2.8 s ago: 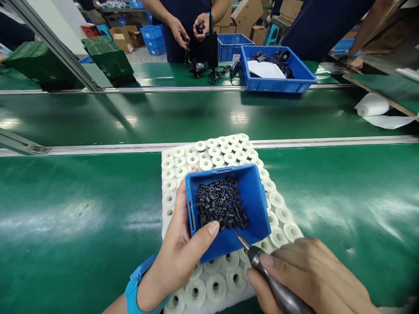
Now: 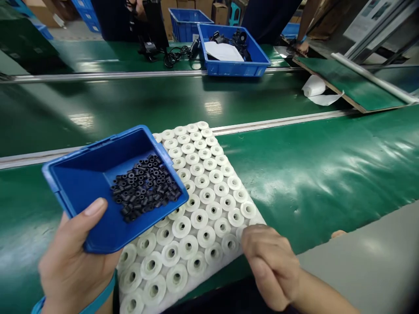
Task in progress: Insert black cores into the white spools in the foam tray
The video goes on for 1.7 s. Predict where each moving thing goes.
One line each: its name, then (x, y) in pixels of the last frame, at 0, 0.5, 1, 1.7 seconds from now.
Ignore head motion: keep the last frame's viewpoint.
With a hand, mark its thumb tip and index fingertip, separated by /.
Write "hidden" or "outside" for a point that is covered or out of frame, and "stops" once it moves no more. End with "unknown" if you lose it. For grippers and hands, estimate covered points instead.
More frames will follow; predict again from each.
small blue bin of black cores: hidden (149, 197) (162, 205) (165, 207)
metal insertion tool with gray handle: hidden (279, 252) (253, 247) (209, 239)
right hand: (261, 246)/(266, 266) (259, 239)/(265, 243) unknown

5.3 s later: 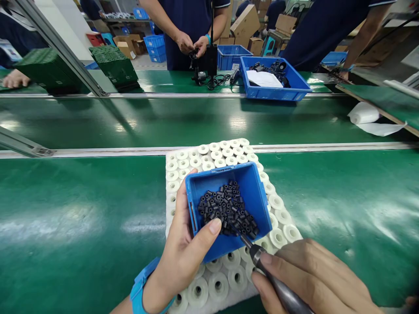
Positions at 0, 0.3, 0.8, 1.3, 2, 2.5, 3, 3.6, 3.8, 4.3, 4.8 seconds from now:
small blue bin of black cores: (228, 209) (229, 210) (226, 206) (186, 182) (181, 177) (194, 187) (211, 197) (215, 201) (218, 202) (199, 190) (191, 186)
metal insertion tool with gray handle: (274, 277) (264, 275) (268, 261) (270, 303) (250, 272) (239, 256) (277, 280) (255, 265) (248, 267) (302, 295) (274, 261)
small black core: hidden hidden (233, 208) (232, 258) hidden hidden hidden hidden hidden hidden hidden
small black core: hidden hidden hidden hidden hidden hidden hidden hidden hidden (263, 246) (252, 249)
left hand: (217, 211)/(192, 175) (220, 213)/(196, 175) (211, 206)/(194, 172) (174, 186)/(162, 161) (170, 180)/(155, 155) (178, 192)/(162, 161) (197, 202)/(180, 166) (201, 204)/(186, 168) (203, 205)/(186, 170) (193, 192)/(176, 166) (186, 189)/(175, 169)
right hand: (259, 265)/(261, 261) (247, 259)/(248, 254) (259, 273)/(261, 273) (252, 298)/(254, 286) (218, 253)/(243, 279) (224, 252)/(235, 258) (254, 271)/(254, 265) (233, 259)/(239, 252) (233, 257)/(233, 249) (307, 295)/(310, 307) (251, 271)/(264, 253)

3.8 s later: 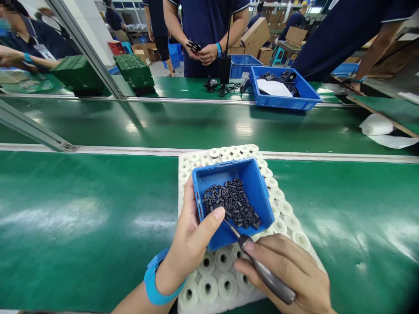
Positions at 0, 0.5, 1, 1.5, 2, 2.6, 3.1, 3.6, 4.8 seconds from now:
small blue bin of black cores: (232, 201) (214, 190) (206, 186) (198, 180) (209, 184) (225, 198) (227, 200) (229, 200) (212, 188)
metal insertion tool with gray handle: (261, 265) (313, 298) (285, 262) (275, 254) (267, 247) (295, 290) (271, 276) (270, 261) hidden
small black core: hidden (273, 248) (263, 249) hidden hidden hidden hidden hidden hidden
left hand: (220, 203)/(202, 170) (210, 190)/(192, 166) (204, 187)/(192, 169) (193, 180)/(184, 160) (199, 188)/(183, 161) (214, 200)/(196, 168) (220, 203)/(197, 167) (215, 196)/(200, 169) (212, 183)/(197, 166)
right hand: (245, 255)/(246, 247) (318, 300)/(321, 309) (264, 269)/(275, 254) (251, 236)/(274, 262) (247, 247)/(256, 246) (273, 271)/(278, 266) (252, 249)/(254, 246) (269, 266)/(267, 275) (292, 235)/(288, 264)

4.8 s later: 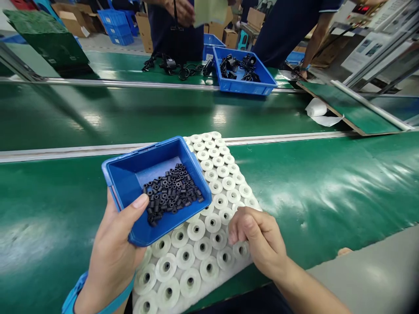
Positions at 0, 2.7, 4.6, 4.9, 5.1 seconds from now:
small blue bin of black cores: (158, 188) (197, 213) hidden (176, 200) (176, 201)
metal insertion tool with gray handle: hidden (247, 247) (279, 239) (285, 222) (271, 222)
left hand: (150, 183)/(139, 164) (181, 213)/(160, 177) unknown
right hand: (242, 221)/(242, 247) outside (347, 290)/(313, 289) (267, 215)/(275, 233) (246, 213)/(261, 226)

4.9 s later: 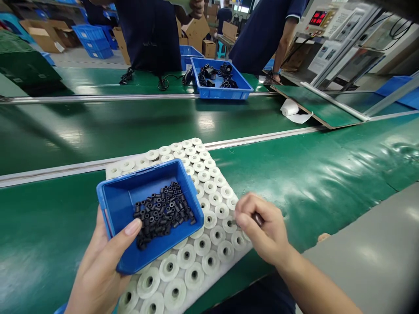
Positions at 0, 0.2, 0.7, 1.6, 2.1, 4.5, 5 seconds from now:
small blue bin of black cores: (151, 212) (150, 213) (146, 209) (170, 217) (172, 219) (164, 212) (170, 219)
metal insertion tool with gray handle: (255, 219) (245, 221) (237, 221) (208, 261) (198, 261) (267, 213) (216, 246)
left hand: (144, 208)/(135, 190) (143, 207)/(133, 186) (140, 203)/(121, 181) (151, 222)/(131, 188) (156, 226)/(136, 189) (141, 211)/(127, 187) (148, 225)/(130, 188)
right hand: (238, 215)/(249, 231) (222, 215)/(238, 226) (222, 210)/(235, 226) (197, 252)/(197, 247) (186, 248)/(188, 247) (253, 207)/(262, 217) (203, 237)/(205, 238)

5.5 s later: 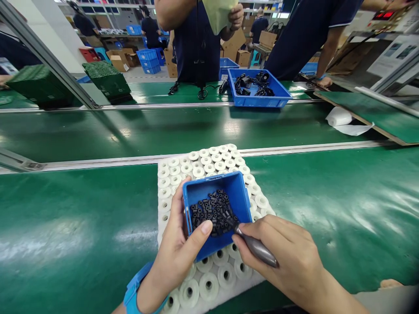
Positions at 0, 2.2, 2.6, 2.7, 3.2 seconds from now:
small blue bin of black cores: (217, 214) (193, 201) (197, 200) (200, 200) (200, 195)
metal insertion tool with gray handle: (255, 246) (280, 200) (275, 199) (280, 200) (277, 245)
left hand: (206, 216)/(186, 183) (185, 203)/(172, 180) (196, 197)/(180, 176) (195, 195)/(181, 177) (195, 190)/(185, 173)
right hand: (240, 232)/(243, 234) (268, 199)/(275, 209) (267, 196)/(276, 204) (273, 196)/(284, 205) (260, 232)/(268, 247)

